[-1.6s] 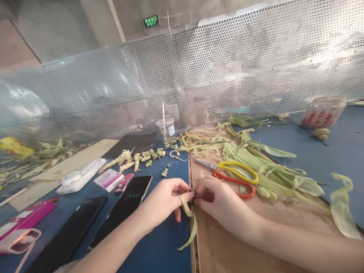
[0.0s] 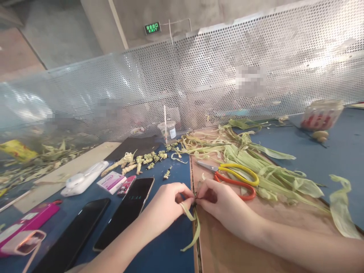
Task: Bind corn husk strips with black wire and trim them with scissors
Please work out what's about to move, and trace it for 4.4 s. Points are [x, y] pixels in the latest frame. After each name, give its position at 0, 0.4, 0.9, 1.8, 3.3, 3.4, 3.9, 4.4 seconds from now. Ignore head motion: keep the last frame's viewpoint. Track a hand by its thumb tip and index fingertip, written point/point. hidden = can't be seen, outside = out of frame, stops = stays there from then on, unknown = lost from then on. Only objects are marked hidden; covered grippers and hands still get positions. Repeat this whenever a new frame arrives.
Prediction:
corn husk strips bound with black wire: [194, 212] [196, 211] [194, 212] [193, 211] [189, 209] [188, 208] [186, 206] [184, 199]
left hand: [194, 200]/[193, 203] [195, 204]/[195, 205] [194, 201]/[194, 204] [194, 199]/[195, 203] [191, 195]/[188, 200] [189, 194]/[188, 199] [185, 191]/[185, 195] [183, 185]/[179, 194]
right hand: [203, 203]/[202, 202] [203, 201]/[202, 199] [204, 204]/[201, 202] [201, 202]/[200, 200] [205, 203]/[202, 209] [205, 203]/[204, 210] [208, 205]/[205, 211] [214, 210]/[207, 215]

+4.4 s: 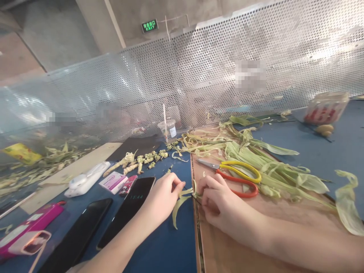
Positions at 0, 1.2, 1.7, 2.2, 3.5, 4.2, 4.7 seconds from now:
corn husk strips bound with black wire: [185, 198] [188, 199] [192, 203] [194, 206] [195, 210] [192, 208] [194, 205]
left hand: [184, 183]/[180, 192] [190, 178]/[190, 191] [197, 193]/[190, 197] [196, 197]/[194, 197] [198, 196]/[199, 191] [200, 195]/[200, 181] [194, 196]/[199, 176]
right hand: [215, 208]/[209, 213] [212, 200]/[201, 200] [204, 198]/[206, 203] [204, 197]/[202, 203] [204, 192]/[198, 199] [205, 190]/[199, 192] [201, 196]/[199, 200]

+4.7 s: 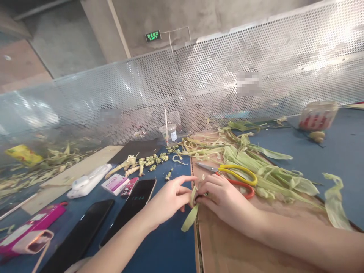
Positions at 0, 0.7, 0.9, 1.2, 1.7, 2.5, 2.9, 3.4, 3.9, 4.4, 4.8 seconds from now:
corn husk strips bound with black wire: [194, 205] [194, 201] [194, 200] [196, 200] [195, 201] [195, 201] [196, 201] [195, 202] [192, 199] [190, 196] [188, 193]
left hand: [194, 197]/[199, 178] [197, 192]/[198, 195] [194, 190]/[196, 188] [195, 191]/[198, 195] [196, 193]/[199, 197] [198, 193]/[195, 200] [196, 194]/[195, 201] [195, 191]/[195, 203] [194, 188]/[194, 198] [189, 183]/[188, 192] [186, 180]/[183, 188]
right hand: [200, 197]/[199, 200] [202, 192]/[202, 197] [203, 192]/[202, 197] [203, 191]/[205, 197] [203, 191]/[201, 196] [204, 194]/[204, 197] [203, 194]/[204, 197] [204, 194]/[204, 200] [209, 200]/[208, 206] [212, 205]/[206, 206] [211, 203]/[210, 206]

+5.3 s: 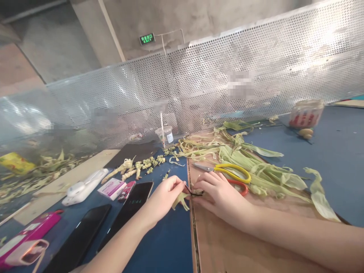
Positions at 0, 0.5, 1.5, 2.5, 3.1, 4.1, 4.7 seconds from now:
corn husk strips bound with black wire: [185, 196] [186, 204] [188, 204] [191, 203] [198, 214] stops
left hand: [186, 181]/[187, 192] [192, 188]/[188, 199] [192, 191]/[187, 203] [191, 195]/[197, 197] [200, 207]/[199, 183] [201, 204]/[202, 194] [205, 200]/[203, 201]
right hand: [195, 199]/[195, 193] [198, 197]/[198, 201] [204, 193]/[206, 201] [206, 192]/[200, 195] [206, 196]/[196, 198] [200, 196]/[205, 196] [198, 196]/[206, 200]

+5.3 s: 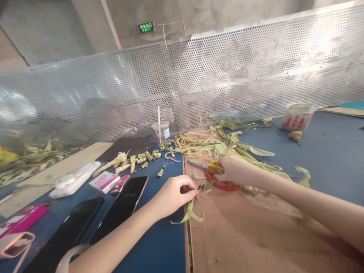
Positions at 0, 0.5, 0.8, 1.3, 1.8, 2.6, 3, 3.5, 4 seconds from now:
scissors with red and yellow handles: [217, 171] [240, 167] [245, 180] [257, 211] [248, 211] [242, 208] [242, 207] [241, 207] [238, 209]
left hand: [198, 193]/[197, 198] [197, 189]/[196, 193] [197, 188]/[196, 190] [198, 190]/[198, 194] [201, 193]/[200, 198] [201, 192]/[200, 197] [198, 191]/[198, 195] stops
right hand: [216, 174]/[222, 172] [237, 172]/[238, 158] unknown

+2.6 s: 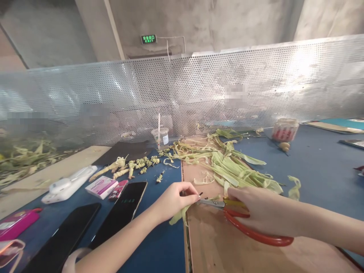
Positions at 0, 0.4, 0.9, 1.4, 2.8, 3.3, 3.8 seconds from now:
corn husk strips bound with black wire: [186, 208] [186, 206] [188, 207] [188, 209] [186, 213] [185, 213] [188, 216]
scissors with red and yellow handles: [238, 212] [238, 212] [237, 212] [234, 214] [228, 214] [226, 213] [223, 213]
right hand: [234, 214]/[237, 209] [236, 213]/[240, 211] [237, 216]/[240, 212] [233, 216]/[237, 211] [229, 220]/[228, 207] [229, 220]/[226, 207] [224, 219]/[219, 203]

